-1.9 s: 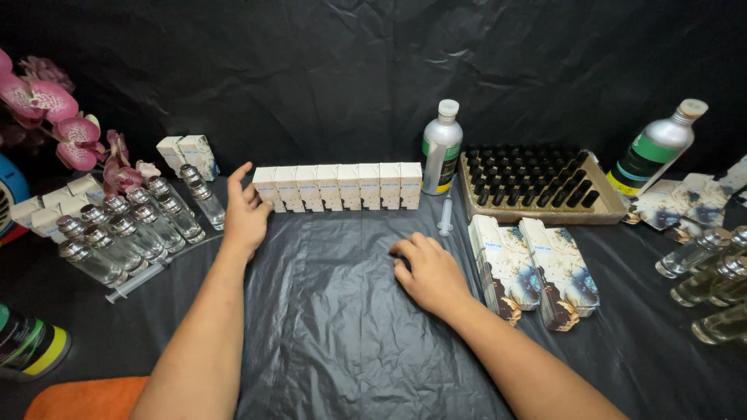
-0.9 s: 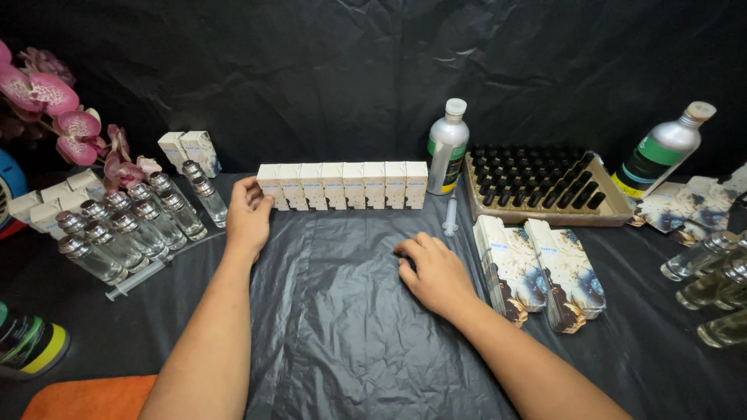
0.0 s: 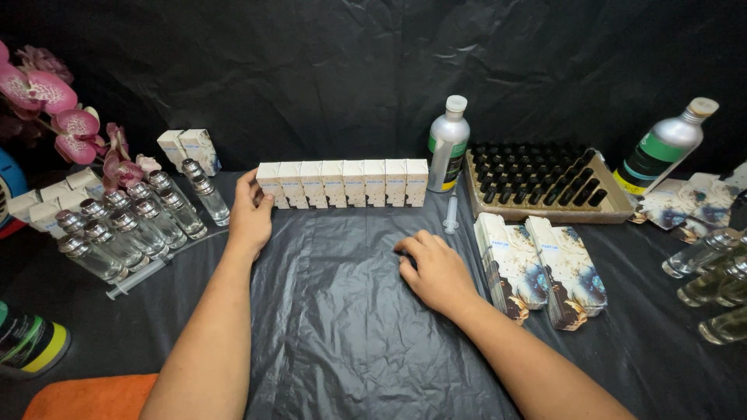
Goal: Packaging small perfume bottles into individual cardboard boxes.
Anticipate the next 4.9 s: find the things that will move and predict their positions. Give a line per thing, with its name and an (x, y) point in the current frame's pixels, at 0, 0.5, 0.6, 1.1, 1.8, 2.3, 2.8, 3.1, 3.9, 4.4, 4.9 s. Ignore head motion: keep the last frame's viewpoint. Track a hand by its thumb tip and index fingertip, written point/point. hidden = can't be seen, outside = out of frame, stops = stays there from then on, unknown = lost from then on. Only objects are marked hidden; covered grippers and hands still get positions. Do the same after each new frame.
left hand: (269, 196)/(257, 169) (269, 196)/(259, 170) (270, 197)/(260, 171) (272, 194)/(259, 174) (276, 196)/(260, 178) (274, 195)/(259, 179) (276, 194)/(260, 180) (278, 196)/(260, 180) (276, 168)/(245, 139) (394, 255)/(394, 228) (398, 277)/(404, 264)
right hand: (403, 259)/(399, 250) (403, 259)/(399, 250) (403, 259)/(399, 250) (403, 260)/(399, 250) (403, 260)/(399, 251) (403, 259)/(400, 250) (402, 260)/(399, 250) (403, 260)/(399, 250) (419, 237)/(412, 230) (547, 230)/(567, 215) (550, 245)/(566, 217)

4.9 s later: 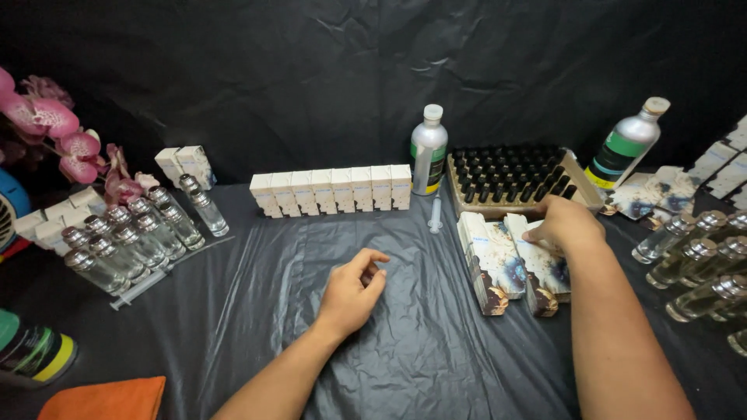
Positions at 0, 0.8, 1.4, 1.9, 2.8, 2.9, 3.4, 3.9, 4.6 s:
floral-printed cardboard perfume box: (542, 259) (477, 239) (384, 256) (386, 252) stops
left hand: (381, 274)/(387, 261) (390, 270)/(394, 267) (368, 257)/(369, 238) (394, 279)/(386, 247) (393, 267)/(389, 259) (394, 269)/(390, 261) (396, 272)/(395, 273) (393, 269)/(394, 273) (387, 272)/(392, 262)
right hand: (525, 238)/(538, 212) (481, 201)/(475, 185) (396, 239)/(396, 204) (393, 226)/(404, 200) (377, 263)/(381, 226) (376, 259)/(379, 220) (386, 232)/(396, 205) (388, 246)/(383, 237) (387, 251)/(385, 249)

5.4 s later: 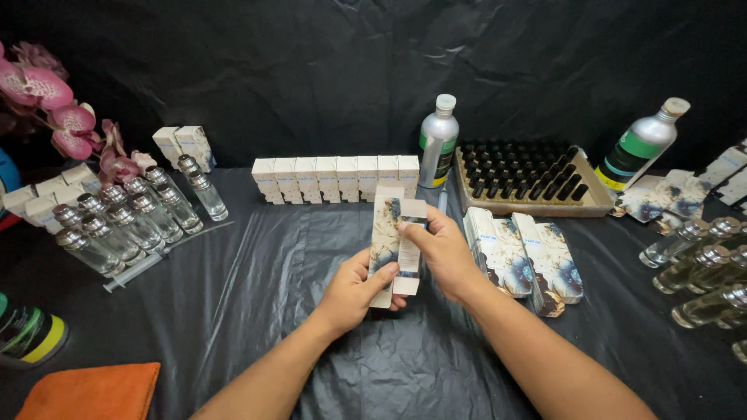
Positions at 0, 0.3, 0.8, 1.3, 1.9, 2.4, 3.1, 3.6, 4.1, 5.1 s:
floral-printed cardboard perfume box: (397, 246) (389, 239) (396, 245) (395, 244) (393, 244) (399, 241) (388, 214) (386, 236) (388, 229) (386, 266)
left hand: (397, 263)/(398, 267) (390, 258)/(393, 261) (398, 264)/(399, 267) (396, 260)/(397, 263) (396, 261)/(395, 264) (401, 266)/(398, 267) (372, 248)/(364, 230) (368, 254)/(362, 222) (385, 259)/(351, 212) (376, 256)/(371, 217)
right hand: (398, 225)/(395, 217) (386, 255)/(384, 247) (395, 226)/(392, 217) (388, 236)/(387, 228) (390, 241)/(387, 231) (402, 221)/(405, 221) (409, 213)/(460, 154) (418, 247)/(389, 213) (368, 271)/(388, 222) (387, 255)/(385, 222)

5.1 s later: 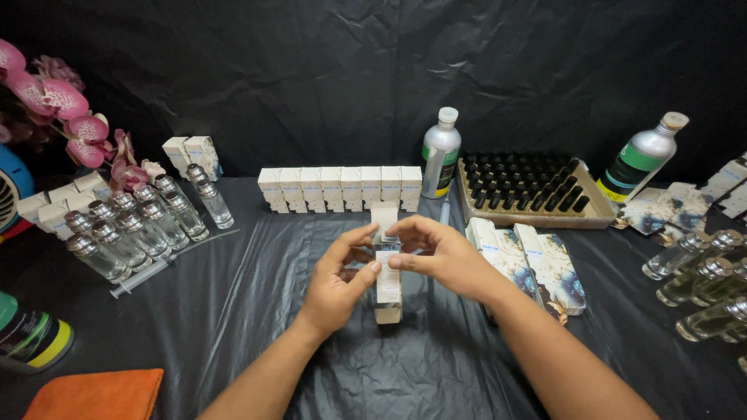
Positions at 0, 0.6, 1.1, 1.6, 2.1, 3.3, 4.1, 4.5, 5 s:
floral-printed cardboard perfume box: (388, 274) (396, 287) (405, 294) stops
left hand: (377, 265)/(372, 226) (394, 288)/(392, 245) (403, 298)/(402, 254) (400, 295)/(399, 251) stops
right hand: (388, 263)/(386, 231) (402, 233)/(402, 199) (391, 236)/(396, 223) (402, 231)/(398, 221) (403, 231)/(399, 227) (400, 235)/(399, 228) (399, 235)/(398, 229) (403, 229)/(397, 226) (403, 229)/(397, 227)

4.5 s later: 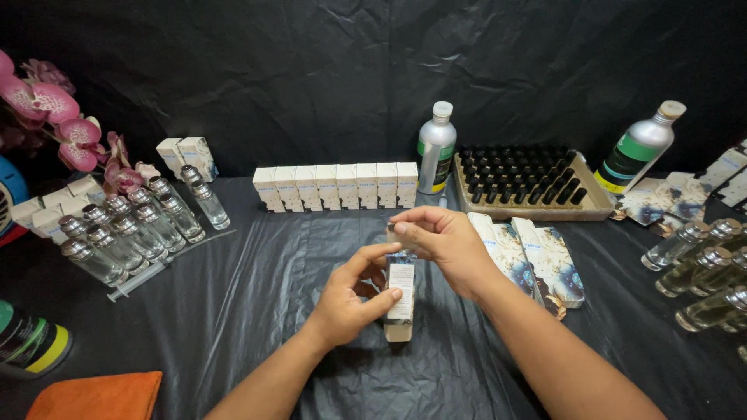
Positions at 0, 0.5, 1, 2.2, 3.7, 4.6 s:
floral-printed cardboard perfume box: (399, 292) (397, 291) (394, 288) (393, 282) (400, 229) (392, 264)
left hand: (396, 291)/(399, 249) (394, 292)/(398, 251) (391, 289)/(394, 247) (386, 280)/(369, 237) (381, 271)/(361, 231) (393, 287)/(377, 227)
right hand: (397, 226)/(392, 224) (397, 226)/(392, 224) (399, 226)/(389, 224) (399, 238)/(388, 235) (409, 225)/(440, 158) (392, 235)/(387, 233)

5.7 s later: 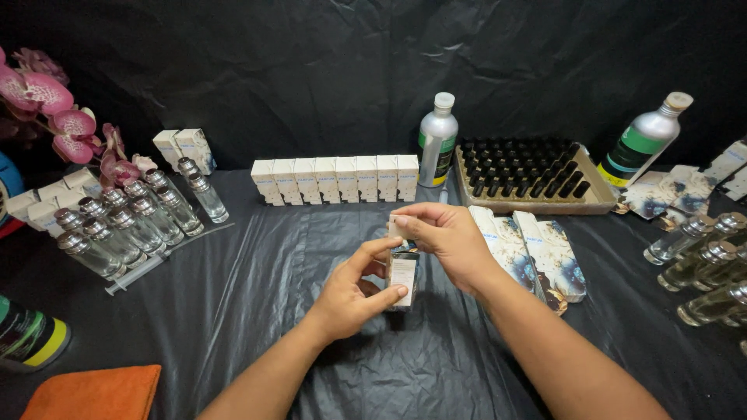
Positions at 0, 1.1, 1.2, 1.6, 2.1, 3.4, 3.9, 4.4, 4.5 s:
right hand: (398, 221)/(395, 213) (392, 222)/(392, 216) (396, 220)/(394, 217) (395, 222)/(393, 216) (402, 218)/(390, 215) (396, 222)/(395, 218) (399, 217)/(394, 212) (407, 216)/(391, 210) (409, 213)/(393, 196)

